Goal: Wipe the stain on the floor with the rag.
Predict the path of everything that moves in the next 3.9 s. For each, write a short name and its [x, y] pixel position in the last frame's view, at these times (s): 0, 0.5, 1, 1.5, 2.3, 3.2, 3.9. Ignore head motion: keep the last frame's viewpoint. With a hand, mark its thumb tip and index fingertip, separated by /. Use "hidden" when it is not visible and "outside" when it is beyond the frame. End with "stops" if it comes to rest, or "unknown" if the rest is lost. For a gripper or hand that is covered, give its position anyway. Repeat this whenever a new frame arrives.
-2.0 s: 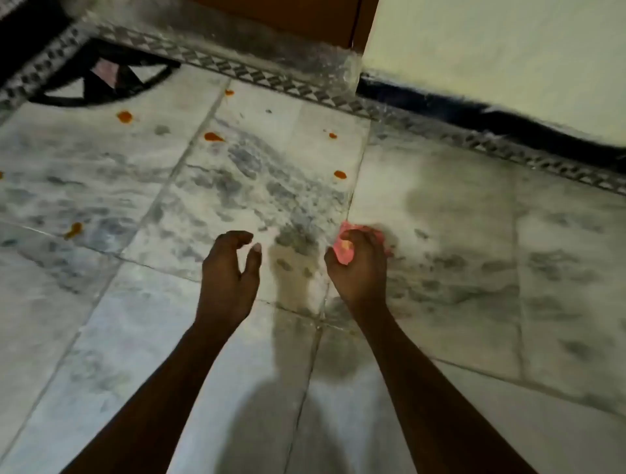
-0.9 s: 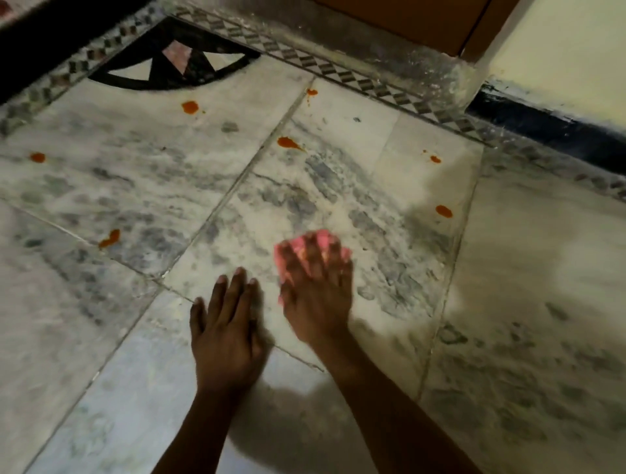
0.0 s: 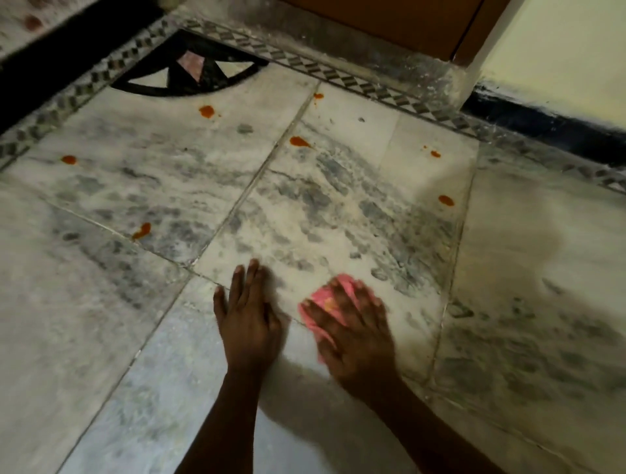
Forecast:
pink rag: [335, 308] [294, 272] [194, 245] [175, 196] [174, 212] [149, 172] [81, 150]
left hand: [270, 303]/[262, 268] [116, 304]/[88, 289] [103, 304]/[67, 290] [104, 304]/[72, 288] [40, 247]/[17, 230] [4, 216]/outside [2, 219]/outside
right hand: [321, 334]/[312, 301] [285, 291]/[277, 258] [189, 267]/[176, 236] [148, 210]/[155, 181] [150, 226]/[159, 199] [126, 184]/[134, 160] [72, 166]/[68, 151]

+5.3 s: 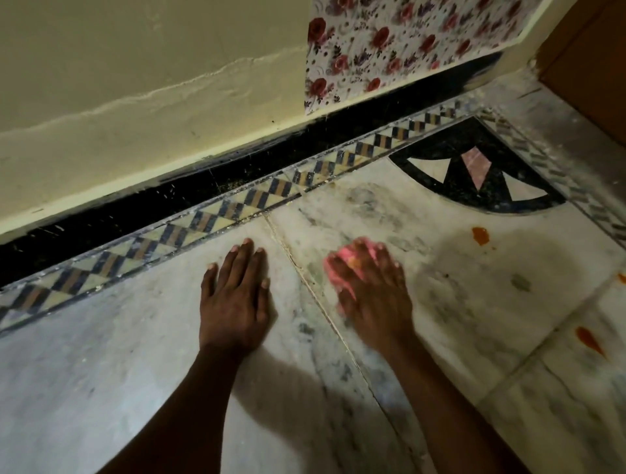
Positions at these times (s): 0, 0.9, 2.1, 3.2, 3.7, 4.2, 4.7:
pink rag: [356, 265] [335, 242] [374, 216] [401, 236] [398, 235] [360, 245] [395, 232]
left hand: [265, 280]/[258, 246] [264, 281]/[258, 247] [263, 284]/[258, 247] [318, 250]/[301, 223] stops
right hand: [345, 283]/[340, 252] [324, 259]/[321, 230] [343, 222]/[359, 195] [403, 204]/[408, 211] [419, 216]/[428, 199] [355, 256]/[355, 224] [384, 244]/[382, 217]

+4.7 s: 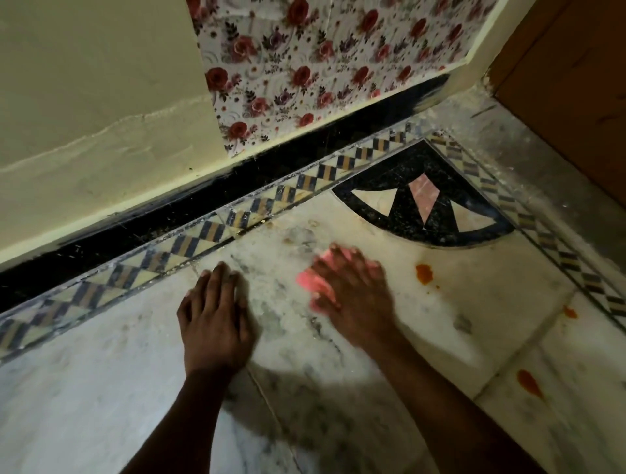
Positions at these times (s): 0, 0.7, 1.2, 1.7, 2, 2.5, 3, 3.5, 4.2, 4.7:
pink rag: [331, 277] [385, 271] [354, 272] [409, 318] [378, 263] [358, 278] [428, 360] [524, 372] [495, 398] [520, 410]
left hand: [243, 303]/[231, 272] [290, 328]/[285, 288] [313, 319]/[303, 283] [314, 318]/[302, 280] [314, 318]/[304, 280] [315, 316]/[306, 281] [321, 321]/[308, 292] [440, 406]/[421, 353] [445, 406]/[430, 360] [446, 404]/[429, 357]
right hand: [317, 292]/[320, 260] [375, 287]/[383, 254] [339, 290]/[343, 256] [400, 335]/[408, 302] [357, 275]/[368, 243] [344, 294]/[342, 261] [417, 383]/[418, 340] [506, 379]/[520, 350] [485, 418]/[484, 380] [514, 430]/[511, 388]

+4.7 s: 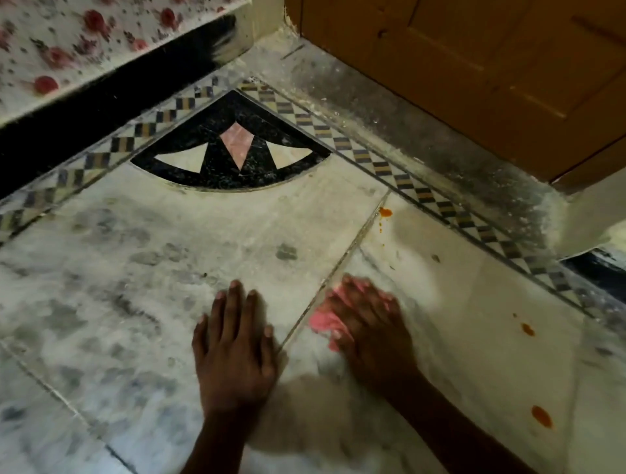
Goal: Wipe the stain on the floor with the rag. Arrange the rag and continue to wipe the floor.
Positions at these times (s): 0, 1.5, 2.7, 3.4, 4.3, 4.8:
pink rag: [344, 310] [502, 365] [558, 389] [496, 404] [473, 419] outside
left hand: [266, 330]/[248, 293] [400, 378]/[397, 330] [402, 373]/[396, 325] [405, 377]/[399, 327] [440, 409]/[437, 412] [482, 446]/[496, 429]
right hand: [337, 328]/[333, 293] [482, 369]/[491, 340] [535, 380]/[572, 380] [500, 410]/[471, 371] [515, 400]/[472, 367] outside/[525, 472]

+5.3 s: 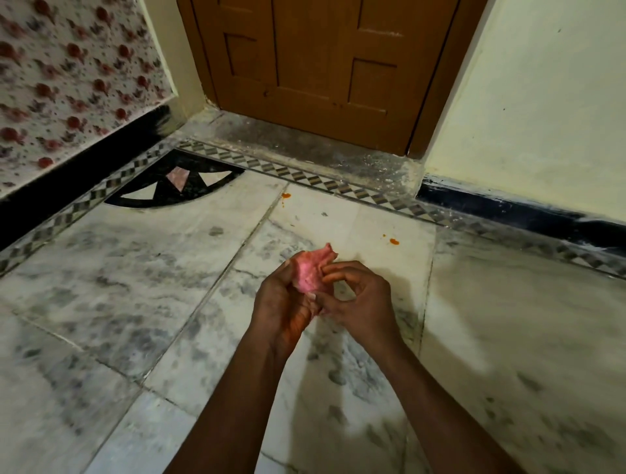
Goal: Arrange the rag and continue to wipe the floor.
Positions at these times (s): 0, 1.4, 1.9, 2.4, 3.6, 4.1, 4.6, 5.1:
pink rag: [312, 272] [342, 295] [332, 324] [368, 290] [372, 236] [368, 253] [402, 255] [413, 252]
left hand: [296, 264]/[326, 258] [319, 277]/[319, 287] [316, 290]/[303, 289] [344, 273]/[348, 274] [301, 254]/[294, 239] stops
right hand: [312, 293]/[322, 280] [409, 270]/[357, 272] [345, 309]/[349, 289] [377, 287]/[380, 283] [352, 243]/[357, 223] [357, 276]/[356, 251] [384, 268]/[391, 248] [386, 253]/[403, 236]

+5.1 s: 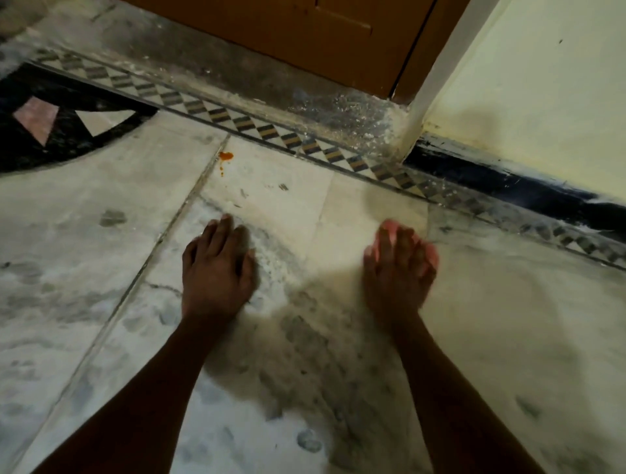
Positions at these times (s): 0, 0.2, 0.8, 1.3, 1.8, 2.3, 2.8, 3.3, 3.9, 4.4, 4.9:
pink rag: [406, 249] [320, 257] [305, 248] [279, 184] [267, 142] [272, 129] [241, 122] [166, 112] [208, 180] [272, 191] [302, 200]
left hand: [250, 253]/[240, 226] [240, 257]/[233, 232] [140, 216]/[120, 196] stops
right hand: [371, 251]/[391, 224] [287, 280]/[298, 239] [286, 278]/[287, 240] [259, 202]/[266, 169] [240, 147]/[249, 121] [243, 130]/[260, 111] [208, 122]/[226, 101] [136, 128]/[138, 102] [209, 211]/[187, 179] [258, 213]/[254, 184] [284, 215]/[288, 182]

